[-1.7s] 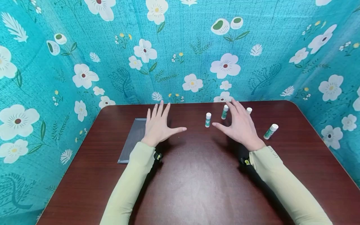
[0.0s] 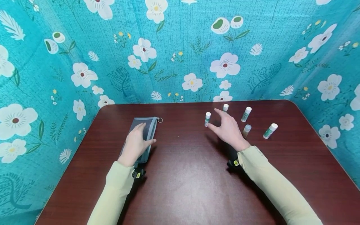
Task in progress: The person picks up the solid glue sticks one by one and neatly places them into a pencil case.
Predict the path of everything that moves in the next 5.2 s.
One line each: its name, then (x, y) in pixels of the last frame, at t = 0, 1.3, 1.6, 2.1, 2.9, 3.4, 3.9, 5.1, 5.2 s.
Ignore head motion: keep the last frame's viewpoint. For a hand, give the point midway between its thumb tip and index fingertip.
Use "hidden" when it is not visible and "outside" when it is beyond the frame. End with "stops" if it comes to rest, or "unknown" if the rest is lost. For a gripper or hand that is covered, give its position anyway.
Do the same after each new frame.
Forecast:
gray mesh pencil case: (141, 137) (147, 133) (154, 132) (161, 131) (170, 131) (171, 131) stops
left hand: (153, 131) (154, 132) (159, 129) (165, 127) (175, 128) (176, 129) stops

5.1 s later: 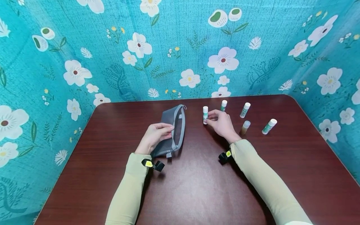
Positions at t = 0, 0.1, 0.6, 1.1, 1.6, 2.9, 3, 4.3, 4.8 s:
white and green glue stick: (205, 115) (205, 115) (203, 114) (200, 114) (196, 116) (186, 124) (186, 124) hidden hidden
right hand: (209, 118) (209, 118) (206, 117) (203, 116) (200, 118) (189, 125) (189, 125) (189, 123) (193, 119)

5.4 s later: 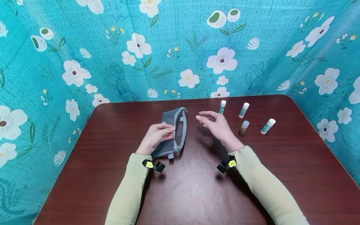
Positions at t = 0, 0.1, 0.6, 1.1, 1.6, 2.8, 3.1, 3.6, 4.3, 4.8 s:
right hand: (201, 115) (204, 114) (214, 112) (223, 110) (234, 108) (250, 112) (250, 116) (249, 124) (247, 129) (247, 129)

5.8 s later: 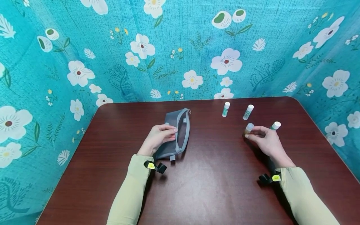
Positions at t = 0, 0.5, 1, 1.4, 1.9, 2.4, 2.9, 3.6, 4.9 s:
brown glue stick with translucent cap: (248, 130) (248, 130) (247, 128) (245, 127) (243, 125) (239, 125) (235, 123) (229, 122) (209, 122)
right hand: (251, 132) (250, 132) (250, 131) (248, 129) (246, 129) (242, 127) (239, 126) (232, 125) (213, 124)

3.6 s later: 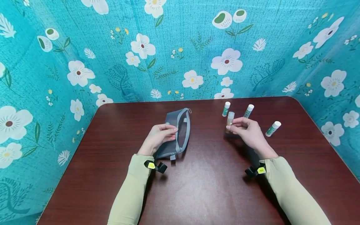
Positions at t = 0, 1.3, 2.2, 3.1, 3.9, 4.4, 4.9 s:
brown glue stick with translucent cap: (229, 122) (210, 122) (200, 123) (192, 127) (187, 133) hidden hidden
right hand: (233, 124) (213, 124) (203, 126) (195, 129) (191, 131) (191, 129) (195, 125)

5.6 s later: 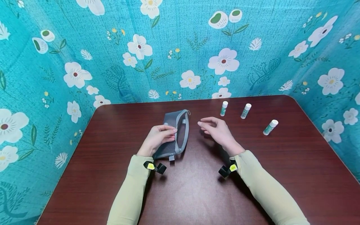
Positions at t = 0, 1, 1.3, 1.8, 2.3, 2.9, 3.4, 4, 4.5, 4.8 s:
right hand: (203, 122) (221, 117) (226, 116) (234, 115) (241, 115) (255, 109) (269, 104) (281, 102) (286, 101) (287, 102)

